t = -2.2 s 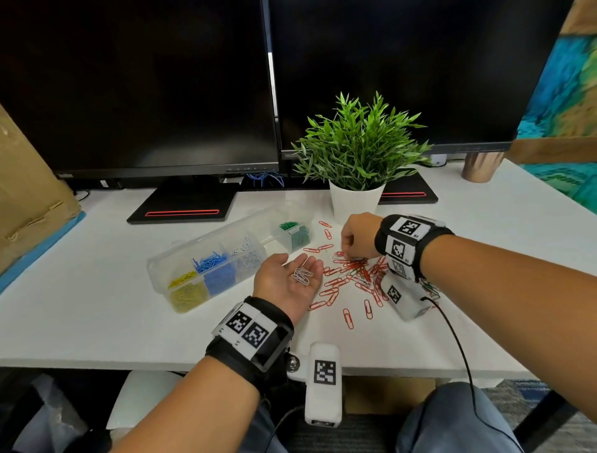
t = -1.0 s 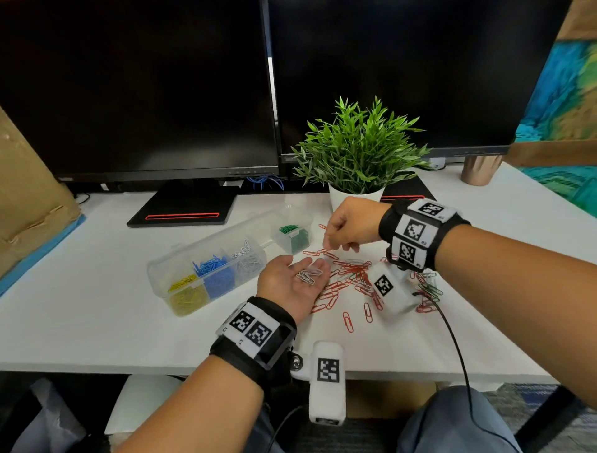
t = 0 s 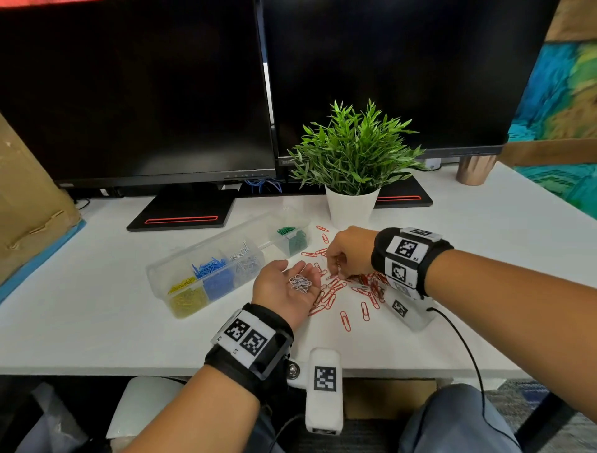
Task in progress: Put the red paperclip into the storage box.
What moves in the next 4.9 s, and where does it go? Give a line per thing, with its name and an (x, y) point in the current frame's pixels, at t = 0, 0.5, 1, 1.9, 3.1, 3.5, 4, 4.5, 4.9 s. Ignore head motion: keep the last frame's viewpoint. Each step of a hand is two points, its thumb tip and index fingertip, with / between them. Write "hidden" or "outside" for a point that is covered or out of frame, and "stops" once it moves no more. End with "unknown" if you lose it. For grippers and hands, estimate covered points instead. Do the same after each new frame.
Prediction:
bunch of silver paperclips: (300, 283) (301, 288) (302, 289) (298, 287) (318, 289) (334, 293) (345, 294) stops
left hand: (293, 260)/(310, 261) (294, 264)/(311, 264) (293, 267)/(312, 267) (288, 270)/(306, 266) (312, 265)/(324, 262) (329, 268)/(340, 264) (342, 270)/(356, 269) stops
right hand: (339, 274)/(332, 273) (353, 248)/(341, 252) (341, 268)/(339, 266) (325, 272)/(326, 269) (343, 265)/(345, 263) (379, 295)/(385, 285) (370, 264)/(362, 263) (401, 286)/(398, 281) (386, 264)/(401, 267)

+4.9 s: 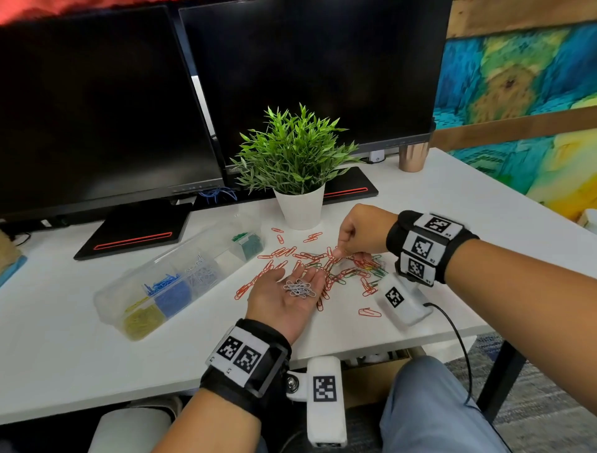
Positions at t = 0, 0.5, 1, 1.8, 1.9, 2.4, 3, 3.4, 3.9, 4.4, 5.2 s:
bunch of silver paperclips: (298, 289) (303, 288) (295, 288) (292, 282) (295, 279) (280, 282) (284, 281) (299, 284) (296, 289) (312, 283) (319, 282)
left hand: (292, 266)/(307, 266) (298, 266)/(312, 265) (288, 267)/(299, 264) (286, 262)/(302, 261) (289, 259)/(305, 258) (272, 263)/(284, 259) (275, 261)/(288, 259) (292, 266)/(298, 262) (290, 268)/(299, 264) (307, 263)/(320, 262) (317, 263)/(324, 258)
right hand: (333, 254)/(347, 255) (332, 242)/(329, 245) (339, 252)/(342, 254) (309, 235)/(324, 243) (298, 241)/(312, 252) (311, 248)/(316, 247) (303, 249)/(316, 245) (347, 253)/(349, 255) (354, 263)/(359, 265) (338, 256)/(337, 252) (387, 250)/(393, 258)

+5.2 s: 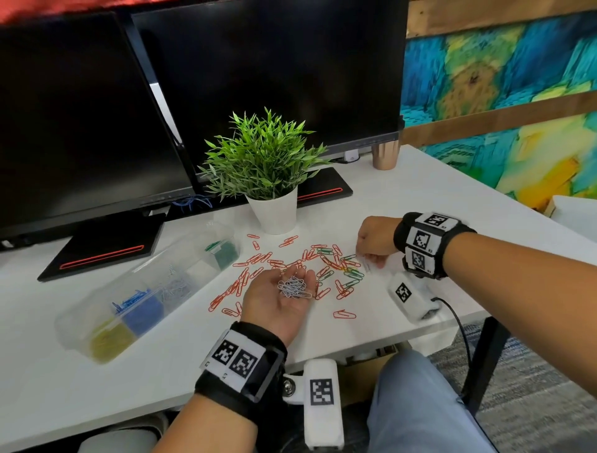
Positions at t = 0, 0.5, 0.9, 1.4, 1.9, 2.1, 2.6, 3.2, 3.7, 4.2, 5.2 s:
bunch of silver paperclips: (293, 288) (299, 288) (296, 294) (289, 295) (281, 286) (224, 270) hidden hidden hidden hidden hidden
left hand: (289, 269)/(297, 263) (299, 271)/(303, 265) (288, 273)/(297, 271) (283, 277)/(289, 272) (277, 275)/(273, 266) (221, 255)/(220, 247) (133, 238)/(149, 231) (318, 274)/(318, 268) (307, 281)/(306, 276) (301, 279)/(299, 276) (317, 244)/(317, 246)
right hand: (360, 250)/(367, 258) (357, 264)/(367, 259) (373, 265)/(370, 264) (368, 274)/(369, 269) (287, 262)/(276, 264) (293, 250)/(287, 259) (361, 279)/(355, 287) (347, 285)/(338, 277) (346, 287)/(357, 284) (345, 254)/(345, 259) (362, 229)/(355, 223)

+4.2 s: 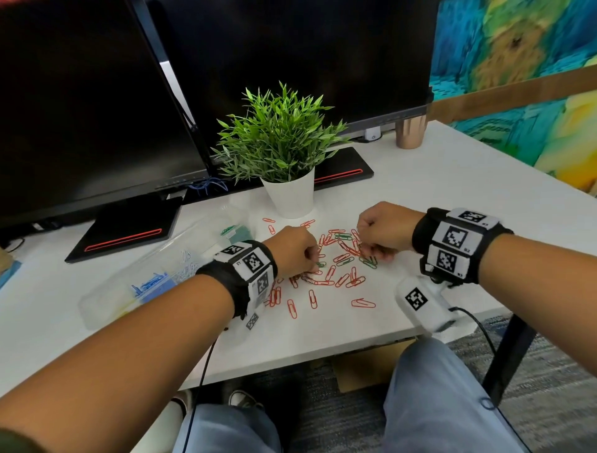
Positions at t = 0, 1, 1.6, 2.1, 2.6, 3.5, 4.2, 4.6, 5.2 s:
bunch of green paperclips: hidden hidden hidden (312, 218) (317, 202) (297, 243) hidden hidden (237, 206)
bunch of green paperclips: hidden hidden hidden (388, 214) hidden hidden hidden hidden (332, 204)
left hand: (318, 265)/(315, 262) (335, 229)/(335, 230) (345, 235)/(340, 232) (323, 216)/(319, 212) (318, 201)/(308, 196) (301, 220)/(307, 226) (310, 248)/(296, 248) (308, 246)/(299, 247) (244, 206)/(241, 200)
right hand: (364, 239)/(365, 245) (383, 213)/(376, 207) (367, 242)/(371, 242) (380, 212)/(383, 210) (365, 220)/(367, 228) (309, 211)/(321, 217) (362, 262)/(374, 245) (364, 259)/(383, 258) (325, 203)/(326, 194)

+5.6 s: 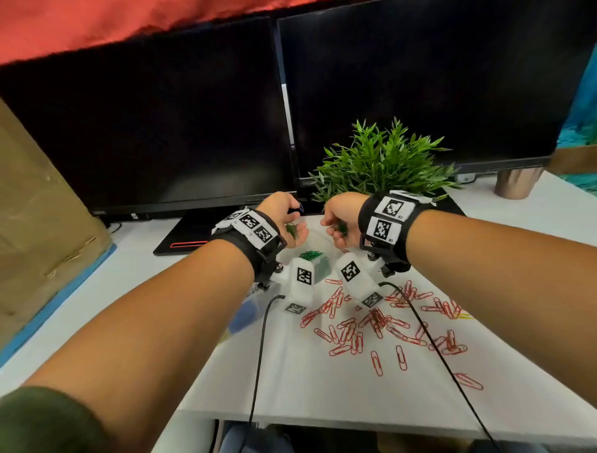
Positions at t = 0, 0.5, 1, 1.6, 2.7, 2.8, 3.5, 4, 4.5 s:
bunch of green paperclips: (292, 230) (307, 256) hidden hidden hidden hidden hidden hidden hidden
bunch of green paperclips: (340, 227) (310, 255) hidden hidden hidden hidden hidden hidden hidden
left hand: (300, 210)/(305, 213) (305, 211)/(307, 213) (325, 283)/(323, 273) (321, 258)/(318, 261) (372, 313)/(373, 308) (367, 309)/(367, 307) (347, 293)/(349, 292) (369, 311)/(363, 308) (315, 230)/(309, 237)
right hand: (331, 224)/(326, 226) (320, 215)/(311, 227) (398, 294)/(398, 298) (396, 313)/(400, 312) (389, 310)/(387, 307) (391, 305)/(389, 310) (378, 310)/(377, 310) (402, 288)/(392, 293) (382, 318)/(394, 316)

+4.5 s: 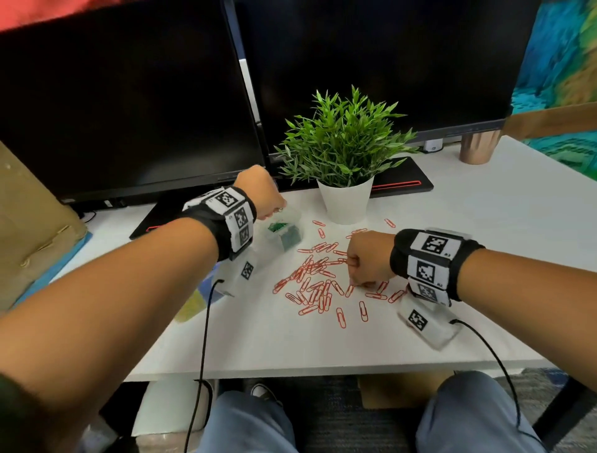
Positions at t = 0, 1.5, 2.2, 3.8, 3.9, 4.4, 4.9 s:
yellow paperclip: hidden hidden hidden (385, 246) (372, 249) hidden hidden
left hand: (283, 201)/(277, 208) (183, 274)/(197, 273) (242, 268)/(249, 263) (319, 262)/(326, 261) (335, 263)/(338, 261) (241, 231)/(246, 236) (213, 231)/(220, 238)
right hand: (347, 279)/(358, 276) (244, 228)/(257, 231) (353, 219)/(349, 226) (388, 246)/(381, 248) (375, 245)/(368, 248) (385, 253)/(389, 248) (424, 252)/(430, 255)

